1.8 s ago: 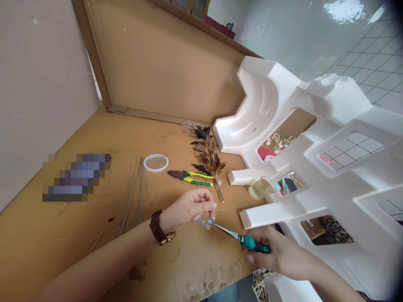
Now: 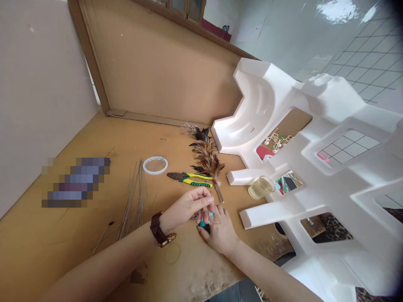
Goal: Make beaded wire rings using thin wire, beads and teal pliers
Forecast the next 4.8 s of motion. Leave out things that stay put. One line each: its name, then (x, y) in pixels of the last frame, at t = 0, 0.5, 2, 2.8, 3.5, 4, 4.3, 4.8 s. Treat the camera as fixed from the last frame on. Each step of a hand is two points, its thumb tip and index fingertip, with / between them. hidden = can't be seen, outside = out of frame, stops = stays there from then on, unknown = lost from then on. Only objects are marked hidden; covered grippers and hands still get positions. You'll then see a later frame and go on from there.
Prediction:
wire ring with blue and silver beads: (210, 216) (202, 197) (199, 200) (200, 198) (198, 203) (198, 204) (198, 204) (199, 199)
left hand: (216, 197)/(210, 204) (202, 182)/(201, 186) (201, 187)/(199, 191) (199, 196)/(206, 185) (198, 194)/(203, 189) (197, 191)/(202, 189) (196, 191)/(202, 189) (201, 189)/(201, 193)
right hand: (201, 227)/(203, 217) (215, 194)/(209, 194) (209, 189)/(206, 192) (207, 190)/(205, 195) (202, 194)/(201, 199) (203, 195)/(202, 197) (203, 194)/(201, 200) (208, 190)/(204, 198)

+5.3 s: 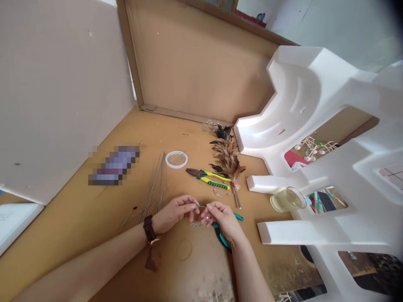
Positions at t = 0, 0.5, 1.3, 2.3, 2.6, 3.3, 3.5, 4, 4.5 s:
wire ring with blue and silver beads: (199, 215) (190, 209) (194, 212) (187, 232) (200, 233) stops
short thin wire piece: hidden hidden hidden hidden hidden (216, 201) (219, 201) (222, 200) (226, 200)
left hand: (196, 206)/(197, 206) (191, 200)/(192, 201) (198, 208)/(197, 209) (200, 223)/(201, 222) (194, 205)/(197, 205) (213, 203)/(211, 208) (219, 200)/(214, 202) (224, 198)/(219, 201) (225, 198)/(219, 200)
right hand: (209, 205)/(205, 213) (199, 219)/(198, 211) (207, 205)/(205, 207) (190, 194)/(189, 192) (219, 196)/(212, 197) (220, 206)/(216, 208) (220, 203)/(219, 203) (228, 201)/(226, 202) (229, 204)/(228, 204)

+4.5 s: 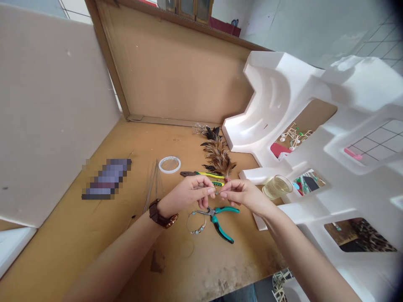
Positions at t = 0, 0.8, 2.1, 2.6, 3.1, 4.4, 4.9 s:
teal-handled needle-nose pliers: (215, 216) (215, 218) (239, 208) (248, 202) (247, 202) (252, 211) (256, 208)
short thin wire piece: (218, 192) (217, 195) (215, 202) (216, 200) (213, 201) (218, 205) (220, 202)
left hand: (216, 190)/(213, 193) (216, 191)/(214, 194) (216, 195)/(211, 198) (214, 195)/(210, 198) (213, 195)/(209, 197) (218, 200)/(214, 206) (219, 199)/(214, 200)
right hand: (221, 195)/(221, 195) (221, 238)/(216, 208) (246, 215)/(244, 207) (255, 203)/(249, 190) (255, 202)/(247, 192) (274, 224)/(265, 221) (278, 226)/(271, 221)

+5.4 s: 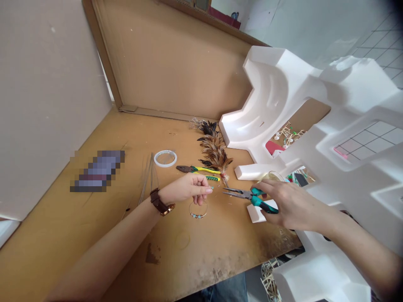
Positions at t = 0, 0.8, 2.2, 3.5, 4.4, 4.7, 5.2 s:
teal-handled needle-nose pliers: (254, 196) (241, 202) (242, 204) (226, 214) stops
short thin wire piece: (215, 190) (213, 195) (213, 194) (220, 196) (220, 186) (219, 185) (223, 181)
left hand: (214, 190)/(205, 193) (216, 188)/(209, 195) (217, 186)/(209, 195) (215, 200)/(209, 206) (198, 196)/(201, 195) (198, 196)/(200, 194) (204, 188)/(206, 185)
right hand: (267, 207)/(258, 199) (256, 200)/(241, 188) (254, 212)/(246, 205) (228, 198)/(226, 195) (220, 188)/(221, 194) (220, 185)/(221, 191) (225, 179)/(225, 185)

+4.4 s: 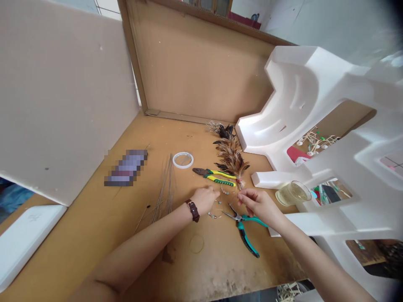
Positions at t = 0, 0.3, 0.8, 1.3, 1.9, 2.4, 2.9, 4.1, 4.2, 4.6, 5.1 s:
wire ring with pale beads: (225, 190) (225, 190) (224, 193) (224, 194) (221, 191) (225, 195) (229, 197) (230, 191) (229, 190) (233, 191) (234, 189)
left hand: (213, 201)/(216, 200) (213, 201)/(215, 199) (220, 193)/(222, 190) (225, 203)/(224, 201) (222, 182)/(223, 189) (227, 185)/(226, 191) (230, 188)/(230, 196) (226, 182)/(225, 187) (227, 184)/(225, 190) (228, 188)/(227, 197) (233, 191)/(228, 197)
right hand: (238, 195)/(237, 202) (237, 192)/(237, 199) (244, 187)/(243, 193) (242, 192)/(241, 196) (245, 199)/(240, 201) (243, 202)/(238, 202) (242, 198)/(239, 204) (234, 192)/(230, 193) (232, 193)/(230, 190) (233, 197)/(231, 196) (230, 198)/(227, 201)

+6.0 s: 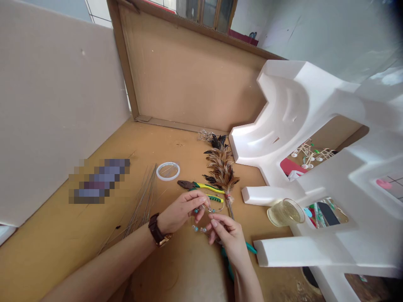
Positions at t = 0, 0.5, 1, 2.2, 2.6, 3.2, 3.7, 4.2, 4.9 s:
teal-handled needle-nose pliers: (230, 252) (230, 252) (225, 247) (239, 250) (238, 252) (237, 255) (238, 256) (247, 251) (248, 252)
left hand: (206, 198)/(207, 206) (206, 200)/(214, 201) (203, 205)/(213, 205) (203, 208)/(213, 210) (205, 208)/(214, 211) (205, 208)/(214, 212) (205, 210)/(214, 213) (210, 207)/(214, 213) (209, 208)/(209, 211)
right hand: (213, 222)/(209, 217) (215, 219)/(210, 216) (227, 267)/(231, 233) (245, 273)/(229, 256) (237, 272)/(230, 261) (237, 274)/(232, 270) (241, 279)/(237, 275) (250, 270)/(238, 254) (258, 273)/(244, 246)

